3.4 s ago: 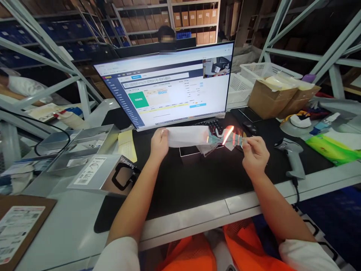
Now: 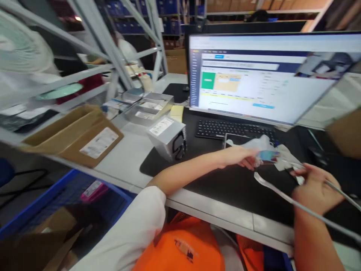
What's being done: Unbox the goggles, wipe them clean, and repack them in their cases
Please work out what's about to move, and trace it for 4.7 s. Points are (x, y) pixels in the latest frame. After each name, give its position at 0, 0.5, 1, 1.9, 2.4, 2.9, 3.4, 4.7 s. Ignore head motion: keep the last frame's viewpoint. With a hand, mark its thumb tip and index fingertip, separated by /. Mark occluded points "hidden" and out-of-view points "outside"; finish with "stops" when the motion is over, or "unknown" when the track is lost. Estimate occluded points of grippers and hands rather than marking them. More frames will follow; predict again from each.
clear-framed goggles with red mirrored lens: (271, 160) (271, 161) (243, 128) (252, 135) (244, 139) (251, 141) (250, 142) (233, 126)
light grey cleaning cloth: (289, 160) (289, 160) (291, 155) (311, 139) (242, 145) (248, 157) (252, 157) (281, 132)
left hand: (260, 152)/(257, 166) (266, 171)/(268, 150) (249, 132)/(250, 125) (237, 133)/(254, 122) (242, 139)/(260, 121) (243, 139)/(253, 130) (241, 139)/(249, 133) (241, 128)/(247, 117)
right hand: (313, 167)/(303, 165) (295, 159)/(282, 165) (302, 160)/(295, 149) (325, 117)/(322, 128) (264, 141)/(259, 150) (260, 146)/(262, 157) (258, 144)/(262, 155) (310, 119)/(302, 116)

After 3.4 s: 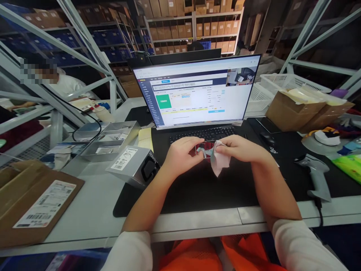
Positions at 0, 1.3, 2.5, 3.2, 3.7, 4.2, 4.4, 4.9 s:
clear-framed goggles with red mirrored lens: (208, 149) (186, 142) (205, 147) (204, 150) (200, 146) (206, 148) (211, 150) (212, 150)
light grey cleaning cloth: (219, 158) (233, 130) (218, 147) (214, 157) (216, 156) (220, 157) stops
left hand: (200, 149)/(205, 142) (191, 142)/(196, 131) (205, 147)/(204, 135) (207, 150)/(208, 140) (207, 146)/(208, 138) (207, 148)/(207, 137) (213, 150)/(214, 143) (214, 152)/(213, 142)
right hand: (213, 150)/(221, 156) (241, 119)/(236, 117) (215, 138)/(217, 144) (210, 155)/(218, 160) (213, 152)/(216, 153) (213, 158)/(214, 163) (212, 157)/(215, 160) (214, 158)/(217, 163)

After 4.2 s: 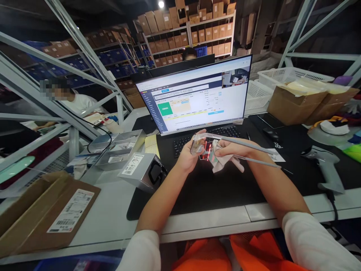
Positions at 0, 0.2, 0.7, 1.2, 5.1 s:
clear-framed goggles with red mirrored lens: (205, 148) (210, 149) (212, 150) (201, 141) (202, 155)
light grey cleaning cloth: (223, 156) (223, 159) (223, 158) (224, 144) (230, 151)
left hand: (206, 148)/(206, 138) (212, 150)/(214, 142) (214, 151)/(213, 142) (200, 144)/(193, 137) (203, 153)/(212, 147)
right hand: (214, 157)/(216, 162) (212, 156)/(216, 159) (215, 157)/(219, 161) (215, 131)/(210, 140) (230, 143)/(226, 150)

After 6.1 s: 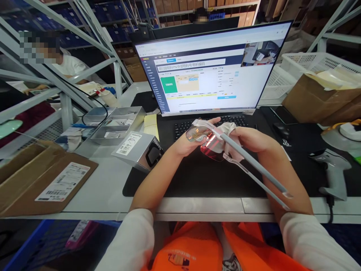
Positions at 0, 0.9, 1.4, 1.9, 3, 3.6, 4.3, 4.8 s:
clear-framed goggles with red mirrored lens: (208, 140) (213, 144) (212, 139) (219, 141) (221, 138) (201, 128) (208, 126) (219, 137)
light grey cleaning cloth: (230, 143) (222, 152) (236, 154) (274, 125) (258, 122) (218, 124) (232, 123) (250, 123)
left hand: (209, 140)/(218, 130) (216, 145)/(223, 127) (215, 140)/(221, 131) (198, 137)/(206, 117) (204, 139)/(210, 129) (193, 127)/(195, 119) (197, 128)/(200, 119) (204, 134)/(207, 125)
right hand: (226, 133)/(228, 146) (211, 153)/(210, 151) (221, 142)/(224, 149) (263, 124)/(254, 148) (245, 132)/(228, 122) (215, 136)/(209, 115) (225, 133)/(222, 109) (255, 117)/(238, 122)

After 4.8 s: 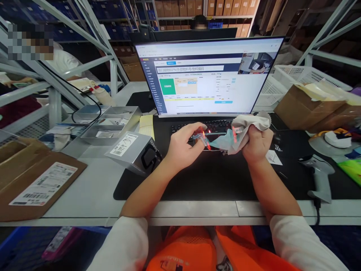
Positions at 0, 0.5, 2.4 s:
clear-framed goggles with red mirrored lens: (217, 140) (212, 128) (211, 127)
light grey cleaning cloth: (247, 128) (250, 123) (213, 139)
left hand: (202, 137)/(205, 128) (193, 129)/(192, 120) (196, 131)/(201, 122)
right hand: (252, 122)/(235, 127) (246, 117)/(243, 122) (213, 131)/(213, 135)

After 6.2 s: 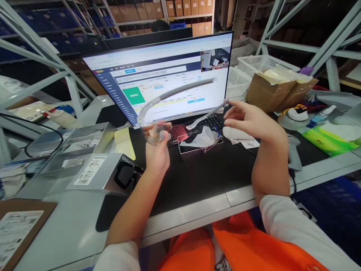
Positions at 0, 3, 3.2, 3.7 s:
clear-framed goggles with red mirrored lens: (165, 131) (160, 127) (163, 127) (178, 147)
translucent white protective sleeve: (203, 139) hidden (243, 137) (197, 158)
left hand: (168, 131)/(163, 123) (159, 131)/(153, 118) (163, 134)/(159, 122) (171, 157)/(170, 139)

